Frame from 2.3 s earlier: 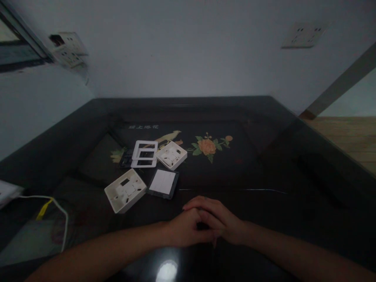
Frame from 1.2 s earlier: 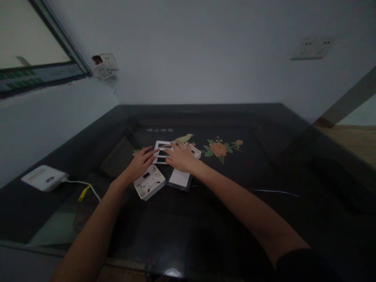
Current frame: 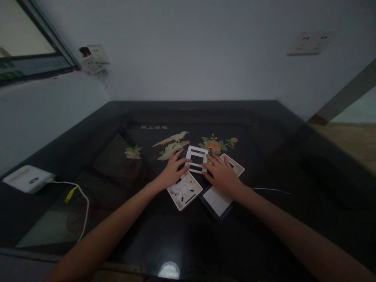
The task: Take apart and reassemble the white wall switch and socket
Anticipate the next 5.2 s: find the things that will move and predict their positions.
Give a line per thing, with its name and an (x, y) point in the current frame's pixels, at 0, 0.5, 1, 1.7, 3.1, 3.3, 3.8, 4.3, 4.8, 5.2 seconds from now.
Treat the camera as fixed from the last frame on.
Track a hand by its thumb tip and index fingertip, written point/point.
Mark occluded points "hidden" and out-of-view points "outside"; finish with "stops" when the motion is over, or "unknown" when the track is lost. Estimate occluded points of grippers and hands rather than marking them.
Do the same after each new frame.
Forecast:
white square mounting box: (184, 190) (204, 199) (204, 199) (185, 192) (198, 196) (199, 196) (199, 200) (197, 200) (203, 199) (205, 201)
white square mounting box: (231, 166) (253, 177) (250, 180) stops
white switch module with dark rim: (217, 201) (238, 215) (241, 213) (245, 211) (234, 210) (235, 211) hidden hidden hidden hidden
white square cover frame: (197, 156) (214, 162) stops
white square cover frame: (196, 164) (213, 169) stops
left hand: (189, 166)/(192, 162) (205, 173)/(208, 167) (196, 187)/(201, 176) (177, 180)/(182, 180) (186, 195)/(194, 181) (187, 193)/(194, 182) (189, 191)/(196, 179) (182, 202)/(178, 206) (191, 194)/(194, 188) (192, 201)/(197, 188)
right hand: (204, 172)/(201, 165) (221, 180)/(218, 173) (219, 207)/(217, 205) (208, 203)/(207, 205) (229, 209)/(228, 201) (225, 212)/(223, 200) (234, 218)/(225, 208) (219, 206)/(212, 192) (214, 214)/(209, 185) (217, 229)/(208, 191)

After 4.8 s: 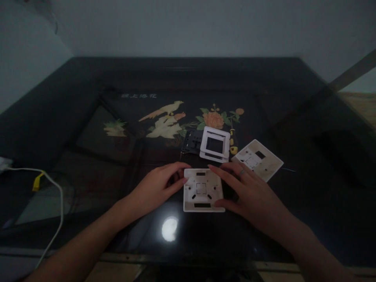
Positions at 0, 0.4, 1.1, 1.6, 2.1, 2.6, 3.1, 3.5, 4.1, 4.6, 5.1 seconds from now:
white square mounting box: (203, 190) (207, 190) (211, 204) stops
white square mounting box: (258, 161) (258, 161) (258, 161) (258, 161) (258, 161) (265, 155) (254, 134) stops
white socket module with dark rim: (193, 143) (193, 143) (193, 143) (194, 141) (178, 130) (174, 143) (178, 153) (194, 181) (207, 169) (206, 183) (206, 181)
white switch module with dark rim: hidden hidden (253, 207) (253, 207) (253, 207) (256, 199) (258, 170) (260, 168) (264, 165) stops
left hand: (187, 179)/(191, 170) (189, 187)/(195, 171) (187, 154)/(191, 136) (197, 153)/(204, 129) (186, 141)/(184, 116) (160, 128)/(183, 135) (162, 132)/(191, 140) (183, 158)/(205, 168) (184, 153)/(199, 153) (194, 168)/(198, 159) (202, 192)/(201, 153)
right hand: (215, 199)/(210, 168) (217, 214)/(209, 175) (228, 168)/(223, 160) (217, 157)/(209, 150) (219, 156)/(213, 149) (243, 176)/(239, 158) (242, 153)/(234, 141) (235, 165)/(223, 159) (225, 170)/(225, 164) (224, 175)/(220, 169) (226, 173)/(224, 161)

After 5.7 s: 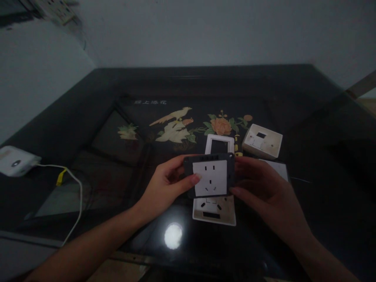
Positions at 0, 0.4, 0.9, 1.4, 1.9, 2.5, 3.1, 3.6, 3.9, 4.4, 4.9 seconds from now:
white square mounting box: (214, 208) (214, 208) (214, 208) (214, 208) (212, 201) (213, 200) (214, 199) stops
white socket module with dark rim: (210, 176) (212, 185) (215, 188) (221, 199) (214, 198) stops
left hand: (204, 176)/(202, 163) (208, 179)/(208, 170) (209, 175)/(209, 168) (212, 229)/(212, 168) (204, 223)/(209, 172) (199, 221)/(208, 175) (202, 219)/(206, 175) (203, 218)/(208, 176) (203, 216)/(209, 176) (202, 216)/(210, 178) (204, 217)/(211, 180)
right hand: (229, 187)/(231, 161) (219, 207)/(215, 175) (222, 214)/(221, 178) (229, 223)/(231, 195) (225, 221)/(218, 186) (222, 230)/(219, 185) (235, 216)/(235, 185) (233, 217)/(233, 191) (235, 216)/(232, 193) (235, 216)/(233, 194) (237, 217)/(234, 198)

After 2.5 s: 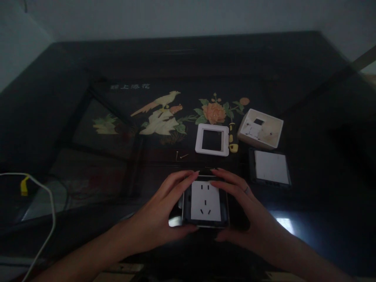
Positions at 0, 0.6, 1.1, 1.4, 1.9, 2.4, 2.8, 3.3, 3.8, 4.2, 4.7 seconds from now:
white square mounting box: (204, 204) (205, 202) (207, 201) (207, 201) (208, 201) (207, 203) (207, 203) (205, 207) (204, 208) (205, 212) (205, 212)
white socket module with dark rim: (205, 201) (207, 199) (207, 199) (207, 199) (207, 200) (208, 201) (207, 201) (205, 204) (205, 206) stops
small brass screw: hidden (210, 168) (210, 168) (210, 168) (210, 168) (210, 168) (210, 168) (210, 168) (210, 168) (209, 178) (208, 207)
left hand: (190, 223)/(198, 175) (194, 221)/(196, 175) (194, 220)/(198, 176) (193, 218)/(199, 176) (193, 218)/(201, 178) (195, 219)/(202, 180) (194, 219)/(201, 181) (189, 221)/(200, 185) (194, 230)/(202, 185) (185, 188)/(190, 179) (204, 202)/(204, 212)
right hand: (214, 231)/(211, 186) (229, 216)/(229, 185) (227, 218)/(226, 192) (229, 217)/(226, 194) (229, 217)/(227, 195) (231, 218)/(228, 200) (229, 219)/(226, 202) (241, 184)/(234, 176) (217, 165)/(216, 165) (216, 179)/(216, 179) (210, 217)/(210, 210)

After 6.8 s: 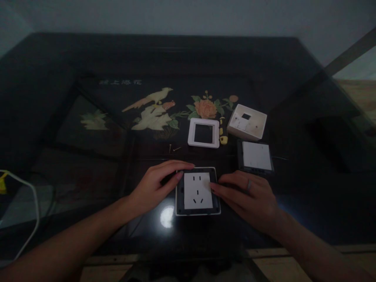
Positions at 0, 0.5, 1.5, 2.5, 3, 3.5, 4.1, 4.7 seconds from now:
white square mounting box: (198, 193) (198, 193) (196, 183) stops
white socket module with dark rim: (198, 191) (198, 191) (196, 181) stops
yellow and black screwdriver: (223, 134) (223, 134) (220, 134) (288, 158) (292, 164) (301, 186) (253, 174) (257, 173)
small brass screw: (210, 187) (213, 188) (211, 180) stops
left hand: (182, 174)/(194, 169) (181, 173)/(194, 168) (190, 204)/(193, 161) stops
right hand: (220, 188)/(212, 187) (224, 190)/(220, 189) (223, 131)/(219, 133) (288, 165)/(304, 147) (285, 173)/(309, 154) (270, 194)/(288, 162) (230, 188)/(232, 165) (231, 185)/(238, 163)

